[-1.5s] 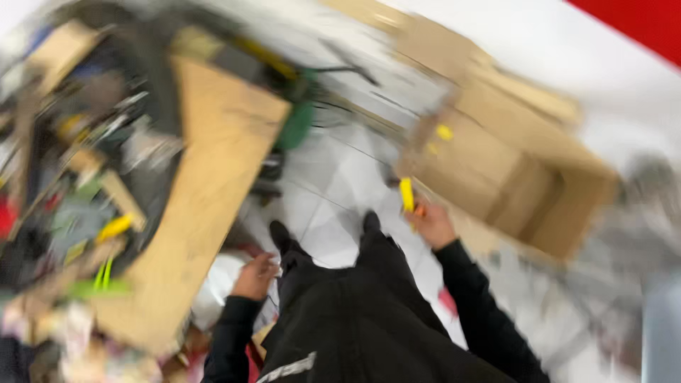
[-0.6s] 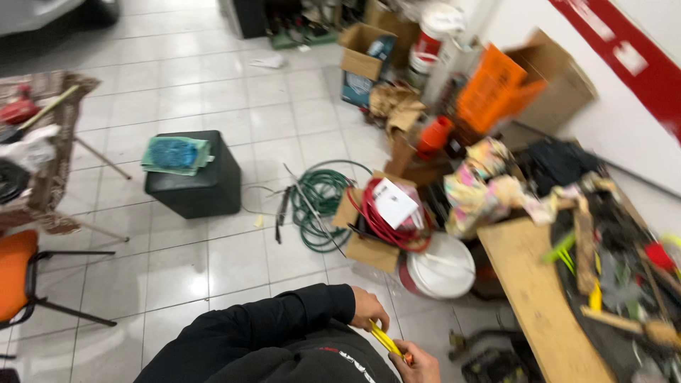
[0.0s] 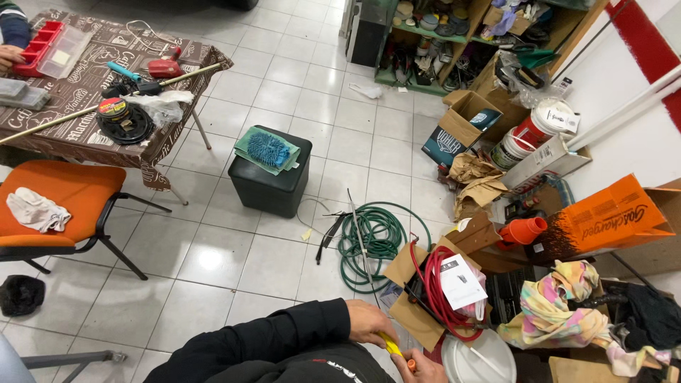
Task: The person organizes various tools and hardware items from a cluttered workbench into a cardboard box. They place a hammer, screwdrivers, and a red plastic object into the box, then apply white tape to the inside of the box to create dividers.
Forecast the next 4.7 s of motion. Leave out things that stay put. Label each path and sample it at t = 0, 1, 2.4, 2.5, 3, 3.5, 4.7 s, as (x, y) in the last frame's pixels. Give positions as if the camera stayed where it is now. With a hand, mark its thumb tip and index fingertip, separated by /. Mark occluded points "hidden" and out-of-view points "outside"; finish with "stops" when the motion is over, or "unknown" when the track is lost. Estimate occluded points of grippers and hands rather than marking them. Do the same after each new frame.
long yellow plastic pry tool: (390, 345) (403, 337) outside outside outside stops
orange-handled screwdriver: (411, 365) outside hidden hidden outside outside hidden
left hand: (385, 347)/(397, 345) (408, 343)/(413, 335) outside outside outside outside outside
right hand: (392, 357)/(401, 365) (425, 382)/(433, 365) outside outside outside outside outside

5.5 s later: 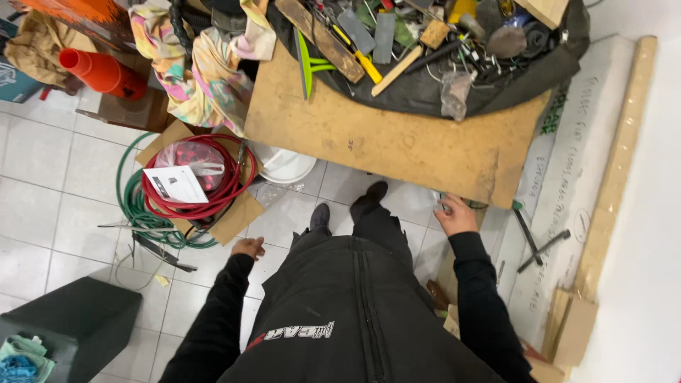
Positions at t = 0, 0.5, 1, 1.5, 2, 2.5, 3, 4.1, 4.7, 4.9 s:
roll of red tape: hidden outside outside outside (354, 16) stops
black metal frame: hidden outside outside (480, 1) (453, 2) outside stops
worn wooden stick: hidden outside outside outside (390, 93) stops
wooden-handled mallet: hidden hidden outside outside outside outside (457, 30) (445, 43) stops
left hand: (264, 238)/(266, 250) (291, 244)/(289, 250) (330, 111)/(326, 100) (402, 2)/outside (385, 49)/(397, 40) (376, 78)/(380, 68) (338, 89)/(335, 80) (336, 85)/(332, 78) (330, 102)/(325, 95) (332, 100)/(326, 93)
right hand: (435, 212)/(438, 203) (393, 120)/(391, 111) (426, 45)/(427, 41) (459, 17)/(463, 2) (434, 38)/(423, 35) outside outside outside outside outside

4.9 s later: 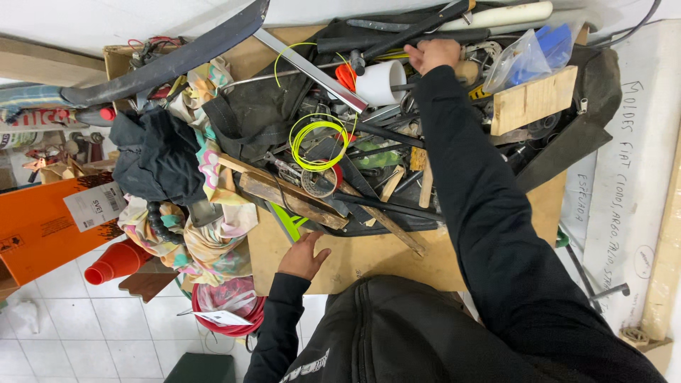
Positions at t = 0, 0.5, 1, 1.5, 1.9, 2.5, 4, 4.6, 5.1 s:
short flat yellow plastic tool: (394, 55) (392, 64) (397, 65) (432, 122) (368, 269) (296, 263) outside outside outside
black-handled hammer: (417, 86) (417, 86) (417, 86) (417, 86) hidden hidden outside outside outside
left hand: (329, 249)/(321, 235) (329, 253)/(322, 238) (329, 249)/(321, 235) (347, 232)/(342, 207) (381, 262)/(382, 261) (317, 257)/(317, 260) outside outside outside
right hand: (435, 44)/(424, 44) (407, 61)/(408, 53) (407, 67)/(417, 65) (451, 131)/(455, 115) (403, 73)/(409, 78) (417, 68)/(420, 63) outside outside outside

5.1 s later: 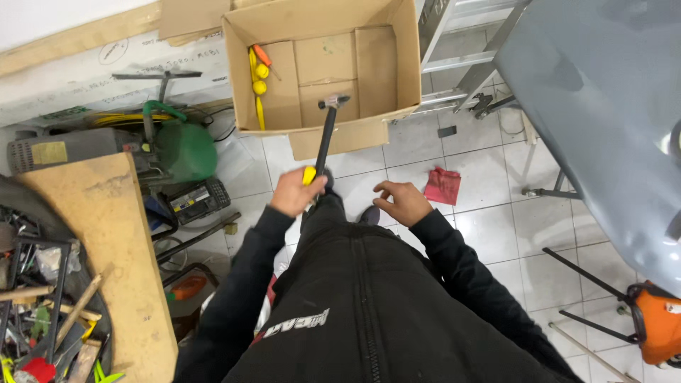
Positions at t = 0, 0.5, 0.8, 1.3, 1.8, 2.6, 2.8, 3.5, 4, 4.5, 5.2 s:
short flat yellow plastic tool: (309, 176) (333, 68) (336, 54) (339, 84) (361, 53) (350, 35) (368, 55) (386, 64) (304, 85) (266, 109) (266, 109)
black-handled hammer: (326, 136) (365, 67) (364, 59) (359, 65) (362, 59) (356, 39) (347, 46) stops
small brass fitting: hidden hidden hidden hidden hidden hidden hidden (407, 125) (427, 132) (396, 111) (363, 111)
left hand: (327, 180)/(316, 186) (330, 81)/(333, 77) (332, 74)/(336, 62) (348, 95)/(357, 82) (354, 68)/(360, 59) (354, 52)/(343, 40) (369, 79)/(367, 57) (391, 91)/(396, 82) (311, 106)/(299, 93) (307, 123)/(303, 110) (318, 110)/(320, 103)
right hand: (375, 201)/(375, 192) (423, 174)/(427, 170) (414, 161)/(418, 157) (421, 142)/(426, 139) (434, 156)/(439, 153) (442, 174)/(446, 178) (442, 178)/(445, 181) (402, 131)/(398, 123) (419, 137)/(417, 129) (390, 118)/(390, 106) (370, 112)/(373, 106)

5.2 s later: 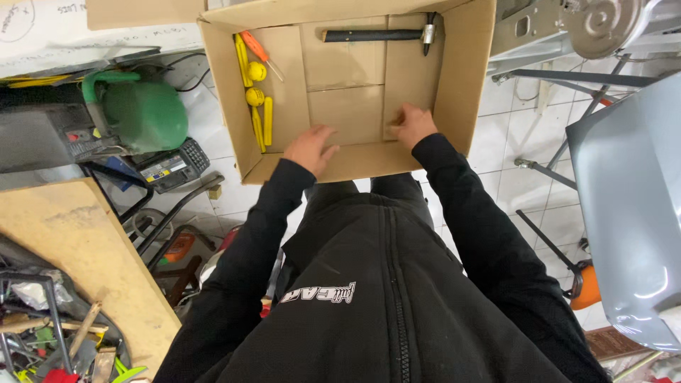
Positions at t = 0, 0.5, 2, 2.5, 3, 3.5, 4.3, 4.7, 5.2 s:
small brass fitting: (398, 174) (371, 181) hidden hidden hidden hidden hidden hidden hidden
roll of white masking tape: outside outside outside outside outside (660, 232) (408, 378) outside outside
left hand: (336, 145)/(337, 130) (374, 199)/(376, 178) (285, 301)/(280, 299) (241, 262)/(238, 251) (260, 198)/(264, 189) unknown
right hand: (394, 129)/(397, 119) (382, 181)/(382, 170) (293, 113)/(299, 99) (369, 162)/(373, 139) (529, 282)/(562, 278) (618, 224)/(635, 234) outside/(416, 381) outside outside

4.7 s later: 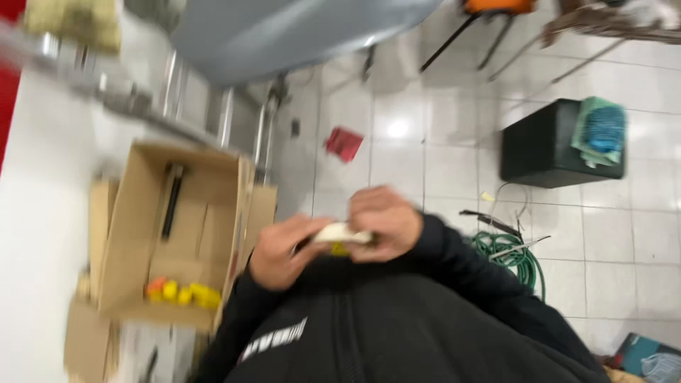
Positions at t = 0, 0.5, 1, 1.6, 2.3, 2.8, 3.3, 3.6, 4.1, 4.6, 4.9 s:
roll of white masking tape: (343, 235) (519, 221) (576, 197) (393, 213) (194, 233) (197, 173) (201, 178) (187, 188) (165, 238) (200, 191) (194, 195)
left hand: (333, 243)/(333, 224) (466, 235)/(469, 211) (508, 224)/(508, 201) (395, 229)/(391, 205) (227, 232)/(220, 230) (226, 199)/(219, 198) (235, 208)/(230, 210) (221, 233)/(224, 233) (191, 257)/(192, 265) (218, 268)/(216, 273) (212, 271)/(210, 275)
right hand: (341, 249)/(355, 238) (477, 236)/(499, 228) (516, 224)/(537, 216) (405, 229)/(420, 216) (257, 233)/(263, 221) (251, 193)/(251, 180) (250, 196)/(247, 183) (224, 205)/(229, 193) (195, 233)/(204, 225) (207, 201)/(221, 185) (214, 198)/(223, 187)

